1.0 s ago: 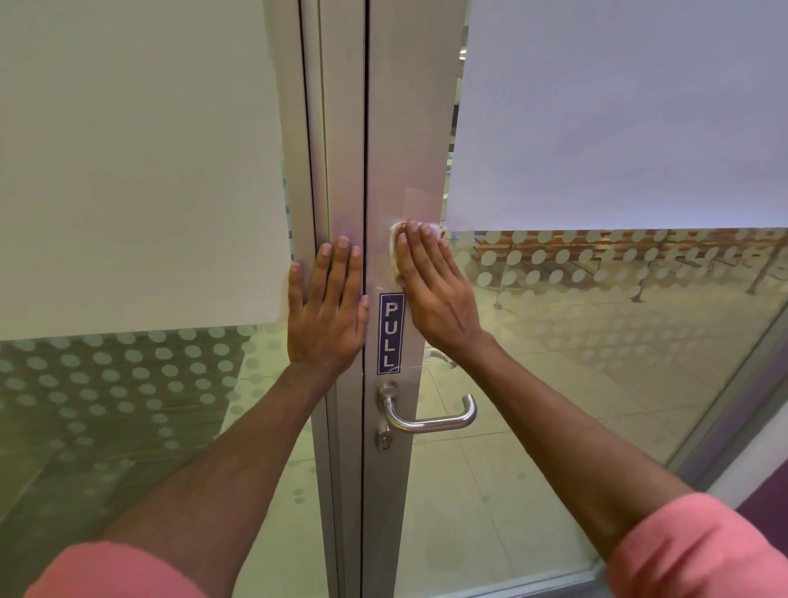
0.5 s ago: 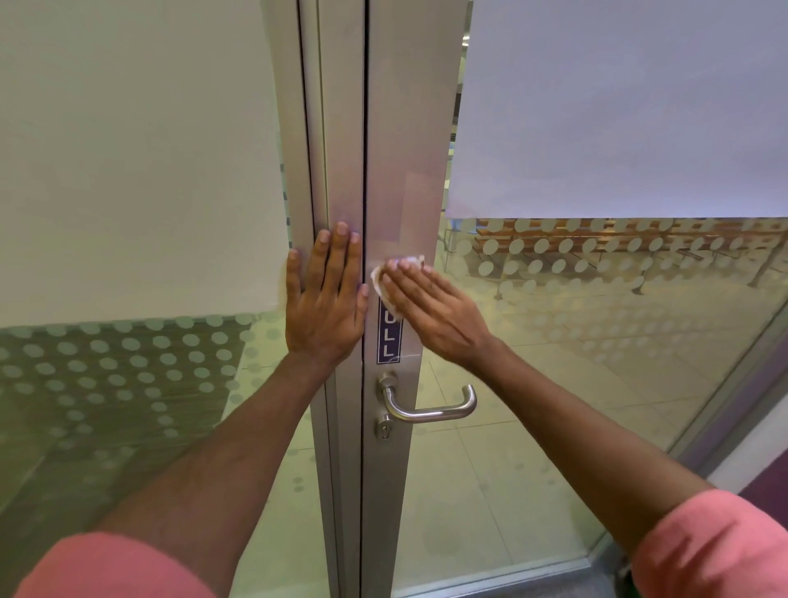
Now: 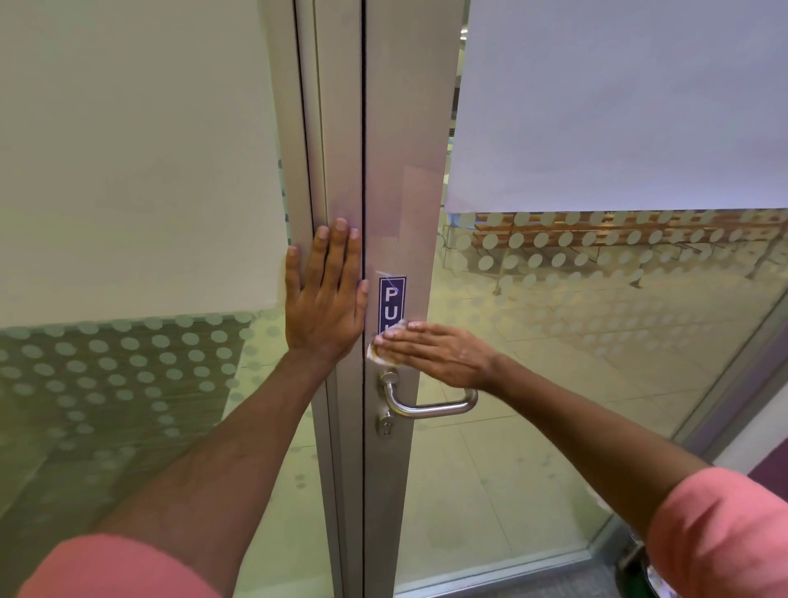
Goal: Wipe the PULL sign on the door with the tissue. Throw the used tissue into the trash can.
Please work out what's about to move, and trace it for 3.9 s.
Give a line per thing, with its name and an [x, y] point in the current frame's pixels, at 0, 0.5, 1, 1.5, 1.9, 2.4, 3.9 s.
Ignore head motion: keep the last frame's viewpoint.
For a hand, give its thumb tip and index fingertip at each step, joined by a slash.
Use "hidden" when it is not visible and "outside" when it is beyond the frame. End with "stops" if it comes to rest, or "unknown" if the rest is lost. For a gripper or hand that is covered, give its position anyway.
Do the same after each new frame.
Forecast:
white tissue: [385, 342] [383, 332] [393, 259] [393, 307] [387, 291] [399, 392] outside
left hand: [362, 278]/[345, 231] [363, 278]/[346, 230] [363, 279]/[347, 231] [360, 278]/[346, 230] [362, 278]/[347, 230] [358, 358]/[320, 329] outside
right hand: [419, 351]/[383, 340] [413, 353]/[379, 335] [406, 280]/[387, 248] [417, 315]/[388, 293] [412, 325]/[383, 298] [421, 417]/[390, 380] outside

